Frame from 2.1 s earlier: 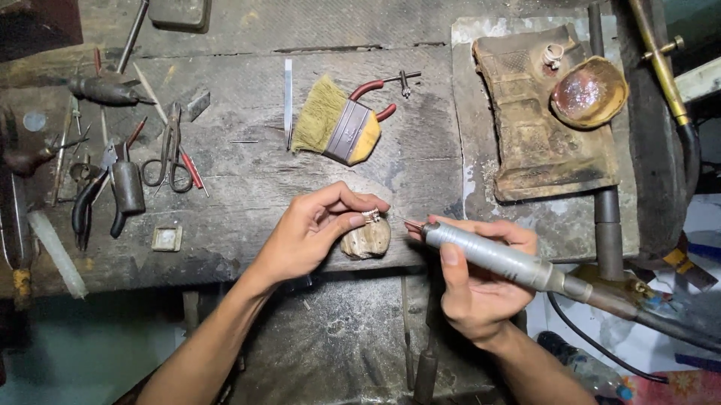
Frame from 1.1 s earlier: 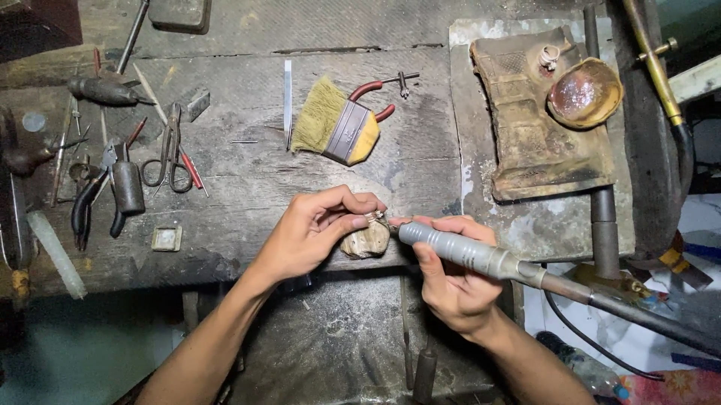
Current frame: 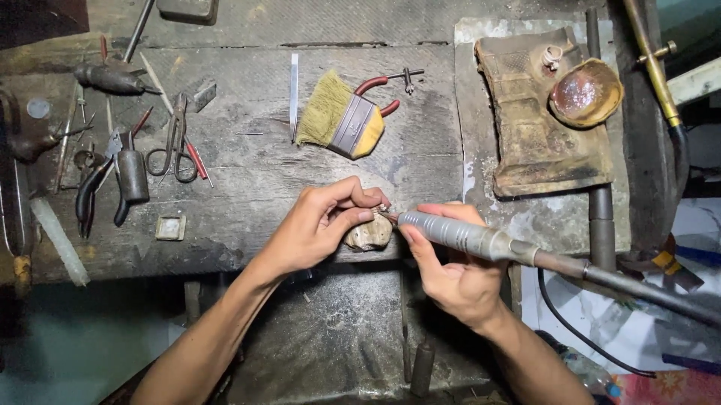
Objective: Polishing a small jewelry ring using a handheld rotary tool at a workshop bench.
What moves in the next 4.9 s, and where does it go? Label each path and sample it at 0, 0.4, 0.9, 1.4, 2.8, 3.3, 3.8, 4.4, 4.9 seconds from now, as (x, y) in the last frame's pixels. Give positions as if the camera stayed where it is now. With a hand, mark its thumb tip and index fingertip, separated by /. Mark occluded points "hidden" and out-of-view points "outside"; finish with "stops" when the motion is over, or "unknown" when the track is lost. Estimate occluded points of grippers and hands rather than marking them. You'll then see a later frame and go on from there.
grey rotary tool handpiece: (462, 236) (492, 246) (498, 227) (468, 240) (461, 232) (492, 250) (494, 233) (465, 238) (462, 230)
right hand: (403, 228)/(423, 214) (444, 232)/(478, 228) (471, 229)/(512, 221) (427, 231)/(450, 223) (406, 225)/(418, 211) (442, 238)/(462, 224) (458, 232)/(475, 208) (419, 227)/(435, 217) (408, 225)/(425, 214)

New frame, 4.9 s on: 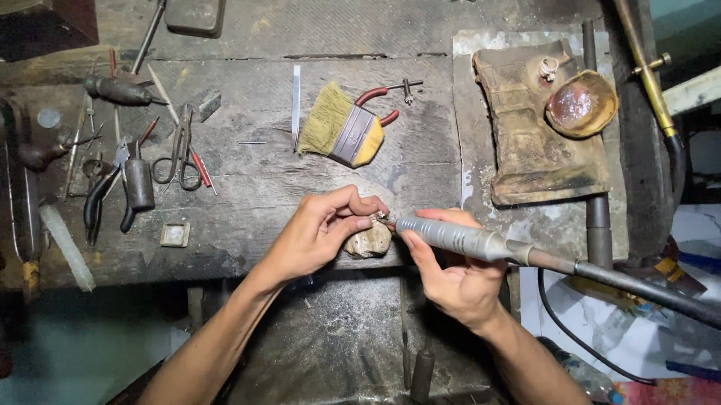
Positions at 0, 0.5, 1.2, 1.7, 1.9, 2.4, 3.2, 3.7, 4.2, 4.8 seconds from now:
small silver ring: (379, 215) (379, 216) (378, 215) (375, 216) (373, 214) (362, 201) (359, 202) (373, 215) stops
grey rotary tool handpiece: (460, 239) (457, 239) (458, 242) (493, 251) (500, 240) (498, 234) (498, 225) (470, 245) stops
left hand: (371, 221)/(369, 221) (372, 221)/(370, 221) (373, 222)/(371, 220) (368, 218)/(372, 215) (369, 216)/(378, 206) (357, 205)/(367, 187) (362, 218)/(358, 188) (365, 215)/(379, 203) (369, 219)/(371, 213) (369, 222)/(369, 218)
right hand: (406, 233)/(424, 222) (401, 230)/(417, 219) (402, 232)/(413, 219) (450, 243)/(468, 223) (457, 234)/(474, 215) (460, 229)/(478, 211) (484, 220)/(500, 198) (433, 234)/(445, 226) (434, 240)/(448, 233) (432, 235)/(452, 231)

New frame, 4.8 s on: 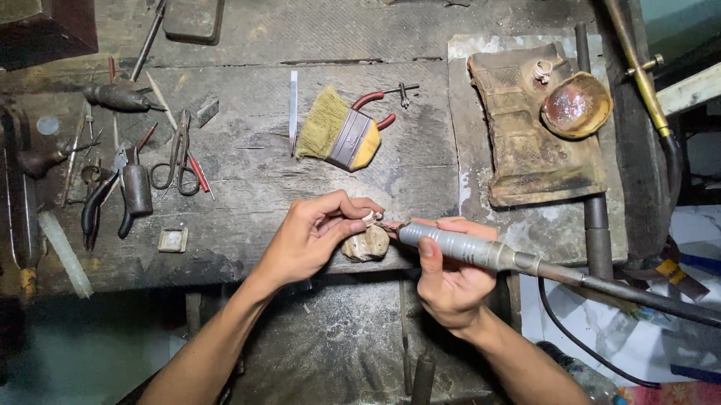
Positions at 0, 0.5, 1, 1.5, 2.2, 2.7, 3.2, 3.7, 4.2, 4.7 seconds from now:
grey rotary tool handpiece: (462, 247) (459, 248) (454, 251) (453, 251) (493, 254) (470, 251) (457, 251) (448, 253) (447, 253) (472, 258)
right hand: (429, 237)/(450, 233) (425, 239)/(447, 234) (402, 242)/(428, 233) (401, 241)/(420, 231) (448, 241)/(462, 230) (435, 248)/(447, 234) (419, 242)/(434, 233) (401, 239)/(419, 231) (396, 240)/(409, 231) (433, 242)/(444, 234)

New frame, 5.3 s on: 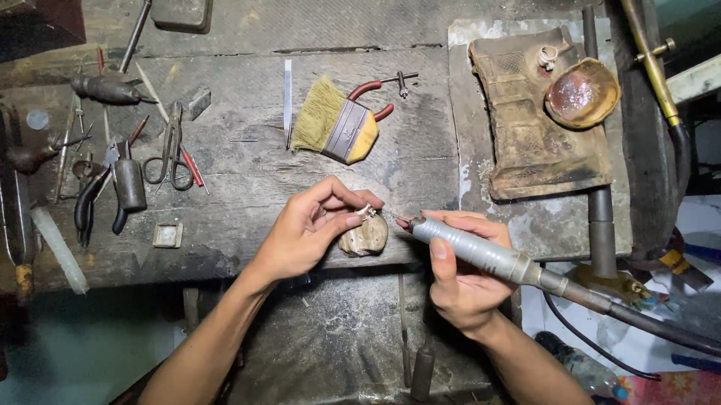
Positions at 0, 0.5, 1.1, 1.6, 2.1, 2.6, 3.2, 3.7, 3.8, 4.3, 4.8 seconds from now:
grey rotary tool handpiece: (477, 251) (474, 244) (481, 234) (466, 244) (459, 247) (452, 244) (448, 239) (450, 242) (446, 250) (492, 231) (462, 247)
left hand: (359, 219)/(363, 207) (356, 221)/(346, 192) (358, 223)/(348, 194) (359, 216)/(368, 207) (363, 219)/(365, 213) (365, 221)/(365, 217) (364, 221)/(363, 221) (365, 222)/(364, 220) (364, 222)/(362, 220) (362, 216)/(360, 214) (362, 219)/(366, 213)
right hand: (433, 237)/(450, 227) (429, 233)/(450, 222) (439, 225)/(490, 209) (414, 238)/(437, 225) (421, 239)/(447, 232) (399, 236)/(421, 223) (392, 231)/(410, 220) (390, 231)/(404, 220) (393, 236)/(405, 222) (453, 228)/(502, 204) (419, 240)/(459, 233)

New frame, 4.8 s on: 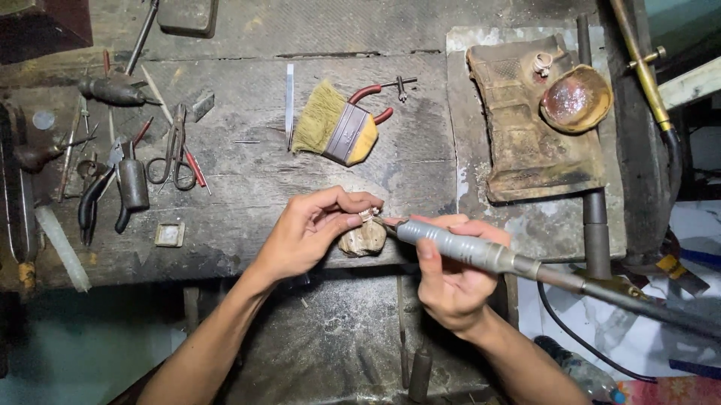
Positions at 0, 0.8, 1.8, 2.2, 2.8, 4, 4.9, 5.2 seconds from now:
small silver ring: (370, 214) (371, 213) (370, 213) (364, 211) (355, 204) (355, 205) (367, 214) (370, 213)
grey rotary tool handpiece: (458, 246) (447, 240) (458, 245) (479, 249) (475, 245) (470, 231) (454, 245) (450, 243)
left hand: (361, 219)/(365, 213) (363, 219)/(362, 220) (364, 221)/(363, 215) (362, 221)/(364, 200) (352, 211)/(358, 186) (347, 209)/(355, 186) (362, 218)/(362, 213) (362, 220)/(363, 218)
right hand: (417, 239)/(456, 233) (393, 235)/(412, 222) (408, 234)/(419, 225) (437, 234)/(448, 223) (429, 234)/(438, 216) (430, 226)/(456, 208) (414, 232)/(439, 229) (399, 235)/(418, 228)

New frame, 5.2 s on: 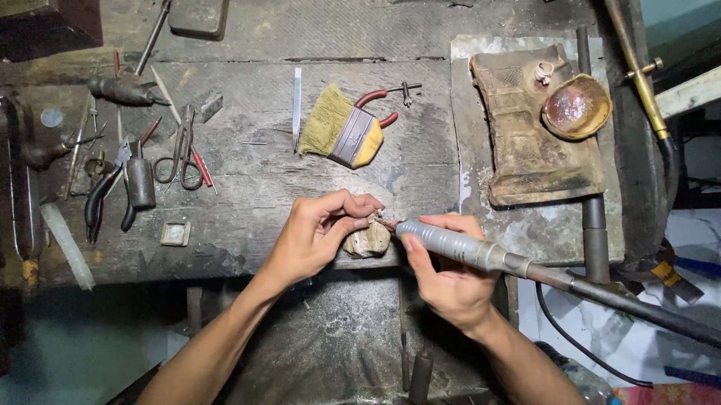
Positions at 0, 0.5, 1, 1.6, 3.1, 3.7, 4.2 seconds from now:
grey rotary tool handpiece: (455, 245) (454, 248) (455, 246) (486, 247) (486, 227) stops
left hand: (369, 221)/(369, 219) (372, 222)/(370, 222) (372, 221)/(368, 222) (369, 221)/(370, 214) (363, 226)/(355, 205) (362, 220)/(372, 210) (355, 220)/(356, 197)
right hand: (405, 237)/(424, 230) (398, 239)/(414, 227) (399, 234)/(412, 227) (439, 236)/(451, 218) (441, 223)/(449, 204) stops

